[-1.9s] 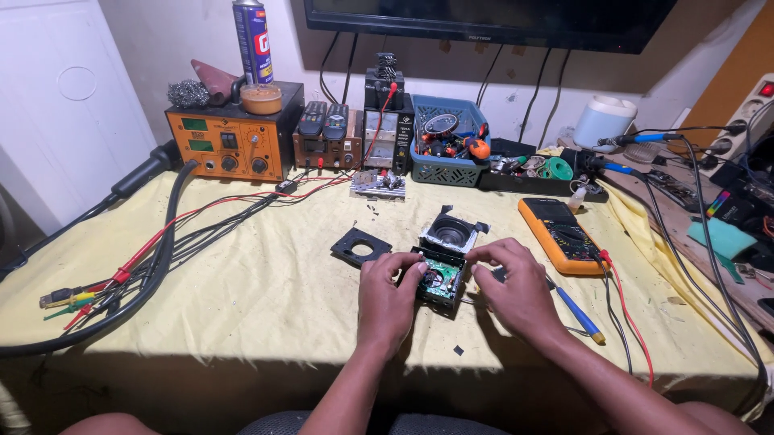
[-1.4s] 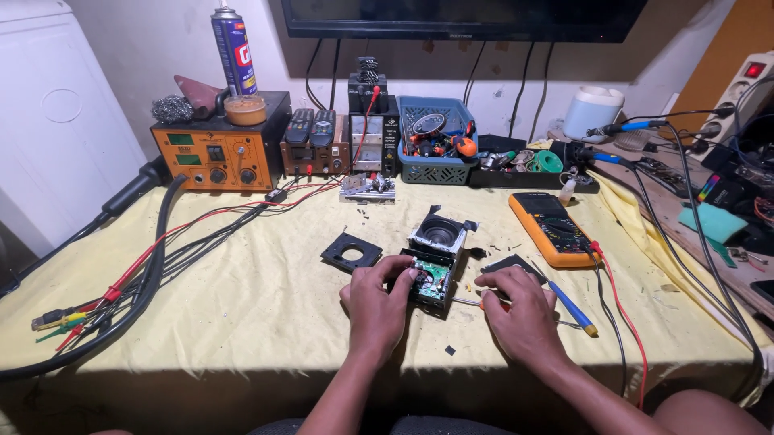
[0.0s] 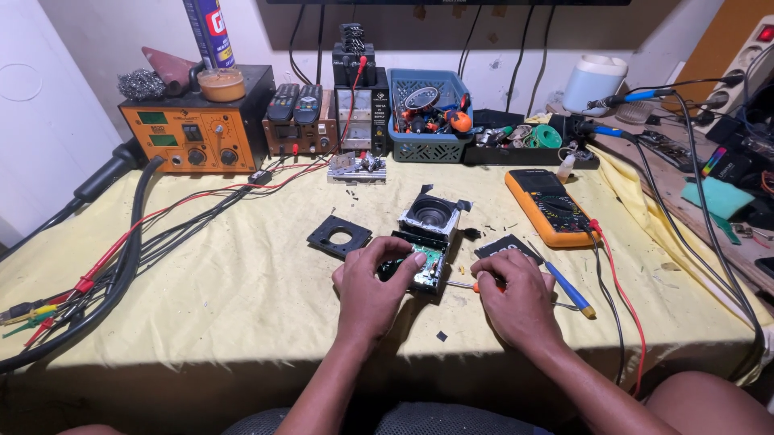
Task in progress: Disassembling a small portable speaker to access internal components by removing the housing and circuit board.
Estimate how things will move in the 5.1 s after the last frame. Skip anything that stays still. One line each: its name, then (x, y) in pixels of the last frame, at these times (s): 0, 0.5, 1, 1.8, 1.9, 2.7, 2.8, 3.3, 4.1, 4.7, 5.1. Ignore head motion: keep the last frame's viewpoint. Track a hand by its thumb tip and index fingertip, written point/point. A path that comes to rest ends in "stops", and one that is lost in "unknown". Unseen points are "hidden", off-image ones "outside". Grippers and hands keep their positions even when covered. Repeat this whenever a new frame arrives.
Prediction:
orange-handled screwdriver: (492, 290) (492, 290) (492, 290) (492, 290) (492, 290) (492, 290) (492, 290) (492, 290) (509, 260) (455, 234) (447, 234)
left hand: (424, 256)/(411, 249) (388, 263)/(403, 241) (410, 266)/(411, 249) (393, 262)/(395, 240) (392, 262)/(395, 239) (387, 254)/(387, 252) (387, 252)/(389, 252) (385, 247)/(390, 252) (379, 245)/(389, 244) (380, 240)/(389, 238) (381, 241)/(391, 238)
right hand: (483, 275)/(471, 272) (483, 274)/(470, 271) (483, 274)/(471, 272) (484, 273)/(472, 272) (483, 273)/(471, 272) (483, 272)/(471, 272) (483, 272)/(471, 271) (499, 265)/(485, 258) (502, 253)/(490, 255) (444, 234)/(434, 231) (437, 237)/(423, 233)

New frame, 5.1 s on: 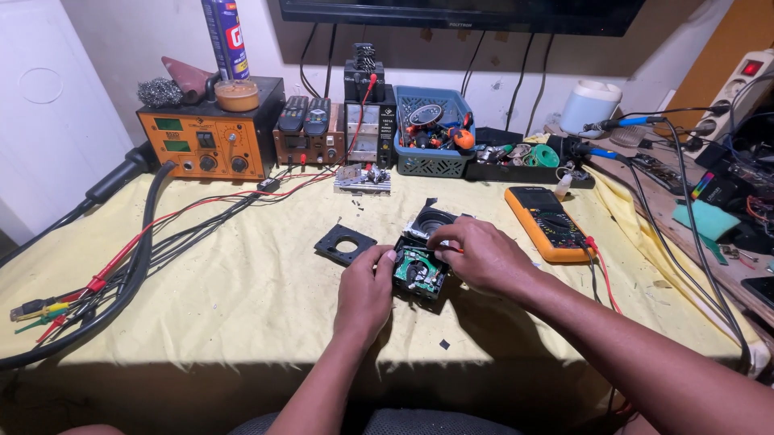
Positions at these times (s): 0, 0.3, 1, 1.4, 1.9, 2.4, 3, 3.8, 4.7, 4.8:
orange-handled screwdriver: (452, 248) (450, 247) (448, 252) (449, 254) (448, 255) (447, 254) (441, 257) (441, 264) (452, 256) (457, 259)
right hand: (443, 251)/(430, 246) (440, 247)/(430, 246) (439, 251)/(444, 253) (442, 253)/(444, 254) (441, 253)/(444, 253) (449, 255)/(439, 252) (446, 260)/(431, 257) (436, 259)/(431, 266) (450, 259)/(440, 253) (460, 260)/(451, 254)

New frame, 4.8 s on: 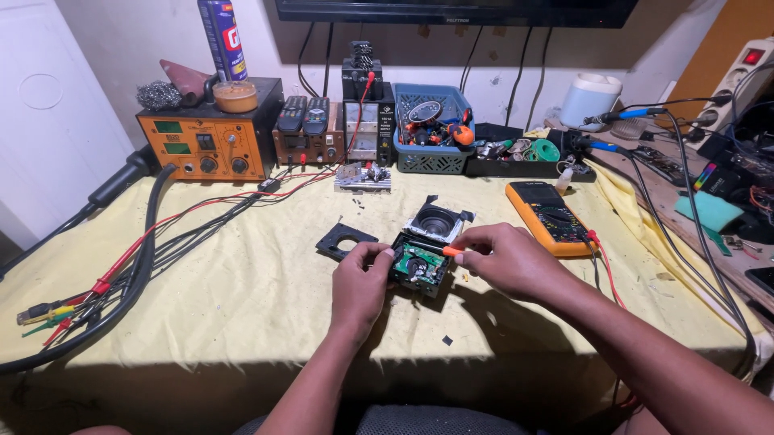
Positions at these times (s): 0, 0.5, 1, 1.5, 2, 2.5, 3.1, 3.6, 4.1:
orange-handled screwdriver: (458, 255) (482, 270) (477, 257) (458, 239) (443, 225) (435, 215) (422, 211) (418, 207) (413, 206)
left hand: (389, 252)/(392, 250) (390, 257)/(389, 245) (411, 265)/(394, 245) (401, 258)/(392, 244) (396, 257)/(388, 243) (393, 259)/(387, 242) stops
right hand: (462, 255)/(453, 249) (484, 275)/(474, 265) (483, 265)/(469, 246) (465, 240)/(459, 240) (452, 223)/(445, 228) (444, 209)/(432, 212) (424, 207)/(419, 210) (420, 202)/(415, 208) (416, 198)/(409, 208)

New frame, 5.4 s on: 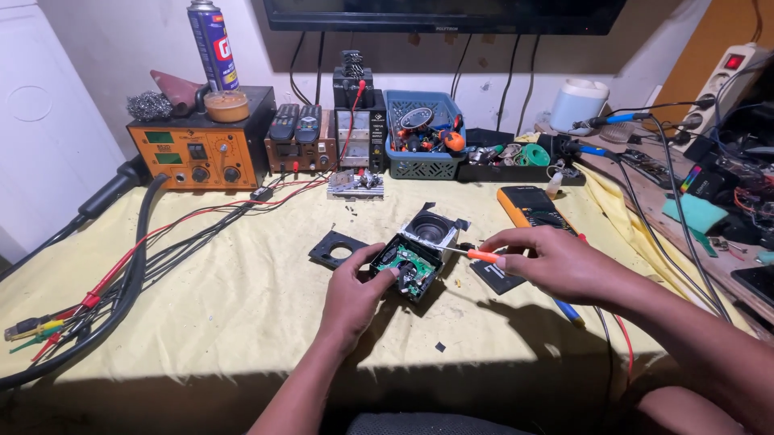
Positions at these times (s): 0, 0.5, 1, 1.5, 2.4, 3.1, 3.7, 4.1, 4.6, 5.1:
orange-handled screwdriver: (490, 257) (510, 268) (482, 260) (462, 268) (461, 281) (465, 288) (463, 273) (485, 243) (472, 240) (483, 232)
left hand: (395, 271)/(381, 245) (392, 270)/(388, 245) (394, 268)/(387, 244) (395, 271)/(385, 243) (381, 259)/(388, 248) stops
right hand: (507, 257)/(485, 250) (529, 267)/(488, 255) (473, 253)/(458, 265) (447, 265)/(440, 273) (445, 276)/(438, 291) (453, 284)/(441, 289) (451, 264)/(442, 284) (475, 233)/(466, 253) (463, 232)/(456, 252) (479, 225)/(468, 239)

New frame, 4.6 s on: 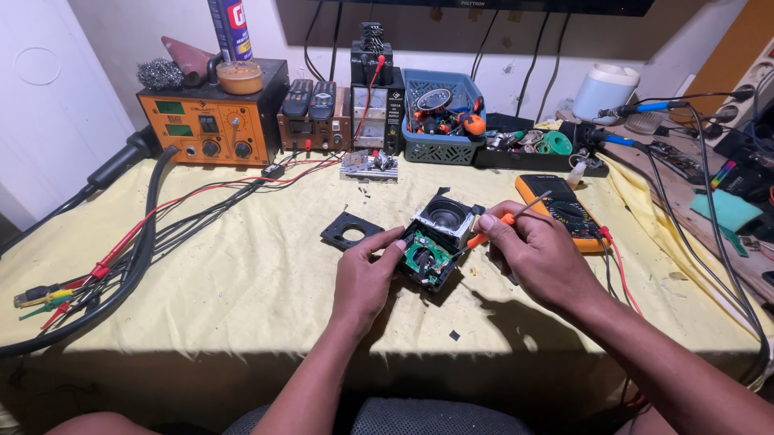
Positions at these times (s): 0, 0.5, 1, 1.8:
orange-handled screwdriver: (496, 226) (508, 218) (500, 268) (497, 261)
right hand: (487, 217)/(477, 238) (504, 210)/(491, 225) (495, 286)/(485, 258) (476, 303)/(484, 256)

